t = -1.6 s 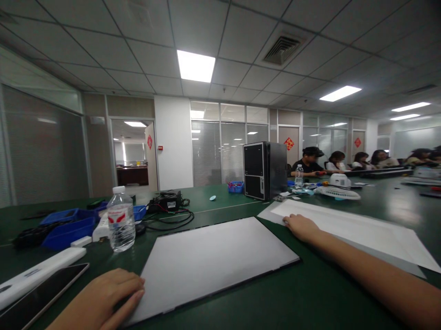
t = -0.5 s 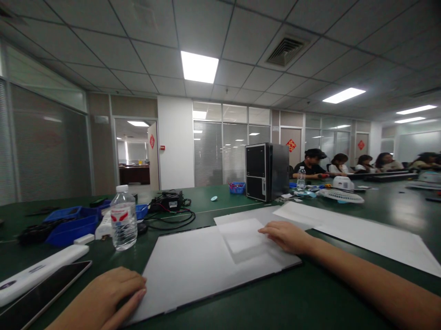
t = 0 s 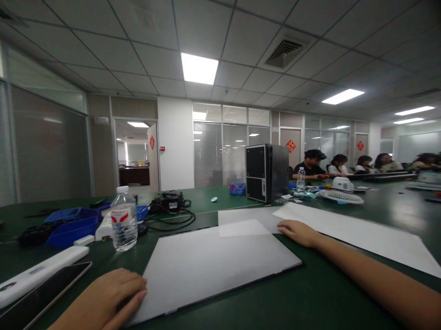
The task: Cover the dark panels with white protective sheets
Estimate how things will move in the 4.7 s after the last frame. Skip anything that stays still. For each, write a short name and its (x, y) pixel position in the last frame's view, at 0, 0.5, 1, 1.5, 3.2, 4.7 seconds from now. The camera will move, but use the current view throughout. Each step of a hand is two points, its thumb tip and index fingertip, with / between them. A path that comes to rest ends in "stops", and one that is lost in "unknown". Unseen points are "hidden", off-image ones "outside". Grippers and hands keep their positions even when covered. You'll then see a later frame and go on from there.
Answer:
translucent film sheet: (255, 221) (237, 233) (229, 242) (217, 258) stops
translucent film sheet: (350, 231) (350, 231) (350, 231) (350, 231) (340, 233) (242, 239)
left hand: (144, 295)/(146, 296) (143, 295)/(147, 295) (143, 294)/(145, 297) (144, 292)/(152, 289) (144, 296)/(151, 295) (144, 295)/(151, 293)
right hand: (279, 229)/(277, 228) (273, 233)/(269, 231) (275, 236)/(270, 230) (269, 241)/(261, 237) (295, 223)/(294, 224) (272, 233)/(271, 233)

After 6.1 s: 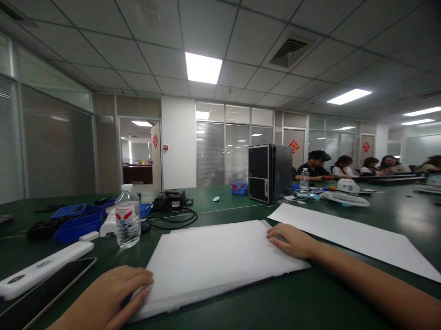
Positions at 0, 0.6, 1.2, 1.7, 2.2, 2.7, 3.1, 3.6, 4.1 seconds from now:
translucent film sheet: (226, 260) (221, 262) (221, 262) (220, 261) (220, 261) (217, 264) stops
opaque white sheet: (345, 233) (345, 233) (345, 233) (345, 233) (345, 233) (347, 234) (339, 236) (280, 232) hidden
left hand: (148, 293)/(157, 285) (147, 293)/(154, 291) (147, 292)/(153, 289) (148, 292)/(154, 290) (148, 293)/(156, 289) (146, 294)/(152, 293) stops
right hand: (270, 240)/(266, 240) (269, 246)/(262, 239) (271, 248)/(263, 238) (271, 249)/(263, 238) (273, 245)/(265, 235) (295, 227)/(297, 227) (285, 223)/(285, 226) (274, 238)/(271, 238) unknown

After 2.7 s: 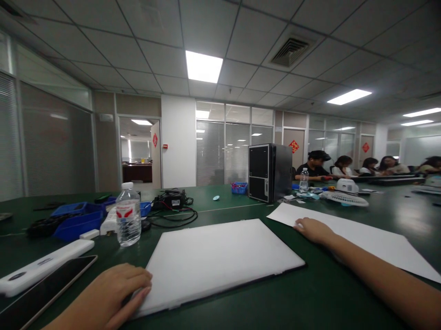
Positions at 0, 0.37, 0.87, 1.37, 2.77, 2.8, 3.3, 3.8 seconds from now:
opaque white sheet: (346, 233) (338, 235) (280, 231) hidden (229, 258) (229, 257) (224, 257) (219, 256)
right hand: (295, 226)/(296, 226) (284, 222)/(285, 225) (274, 236)/(270, 237) unknown

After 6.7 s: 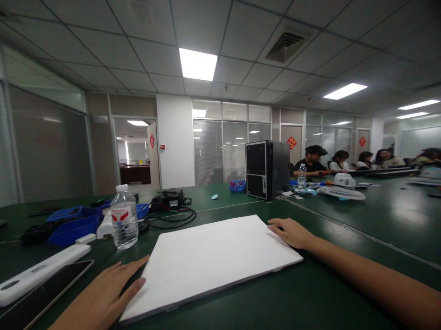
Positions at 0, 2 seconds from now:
left hand: (139, 280)/(144, 259) (141, 292)/(150, 274)

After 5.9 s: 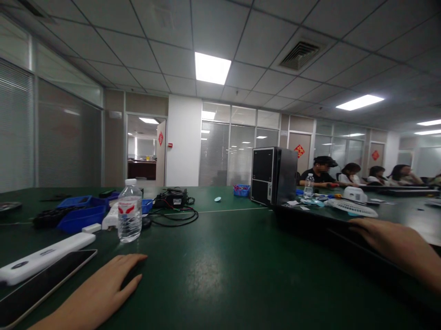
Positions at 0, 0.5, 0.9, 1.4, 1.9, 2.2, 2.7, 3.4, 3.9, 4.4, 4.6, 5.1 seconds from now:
dark flat panel with gray back: (351, 238) (321, 238) (225, 261) (220, 269) (221, 265) (159, 249) (159, 249) (159, 249) (159, 249) hidden hidden hidden
opaque white sheet: hidden (300, 214) (300, 214) (350, 240) (352, 245) (340, 242) (262, 255) (228, 267) (219, 262) stops
right hand: (361, 234)/(350, 226) (335, 228)/(331, 222) (273, 292)/(252, 275) (296, 233)/(297, 228) (306, 233)/(300, 230) (293, 228)/(288, 225) (272, 247)/(267, 246) (269, 247)/(264, 247) (270, 251)/(261, 241) (272, 244)/(268, 239) (278, 239)/(275, 233) (302, 234)/(305, 234)

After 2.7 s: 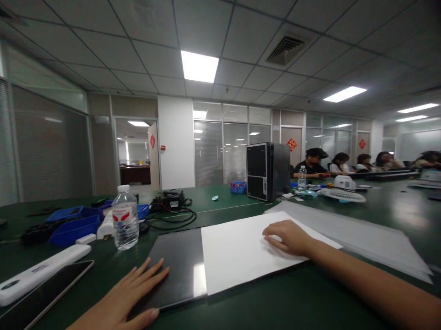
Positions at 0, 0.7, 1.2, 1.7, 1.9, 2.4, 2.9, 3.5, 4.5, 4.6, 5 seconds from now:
translucent film sheet: (345, 232) (345, 232) (345, 232) (345, 232) (345, 232) (345, 234) (327, 230) (265, 235) (240, 244) (239, 245) (226, 256)
opaque white sheet: (258, 247) (227, 263) (218, 259) stops
left hand: (151, 312)/(164, 271) (144, 311)/(158, 271) (144, 315)/(160, 275) (144, 310)/(156, 278) (145, 308)/(156, 274) (141, 310)/(156, 273) (141, 308)/(157, 274) (143, 308)/(157, 274) (140, 310)/(156, 274) (143, 306)/(157, 271) (143, 307)/(158, 273)
right hand: (268, 240)/(264, 239) (265, 240)/(261, 240) (266, 244)/(258, 235) (268, 237)/(264, 232) (274, 231)/(271, 225) (297, 225)/(299, 224) (282, 220)/(284, 224) (276, 229)/(278, 230) (273, 236)/(272, 235) (273, 236)/(270, 235) (266, 248)/(259, 242)

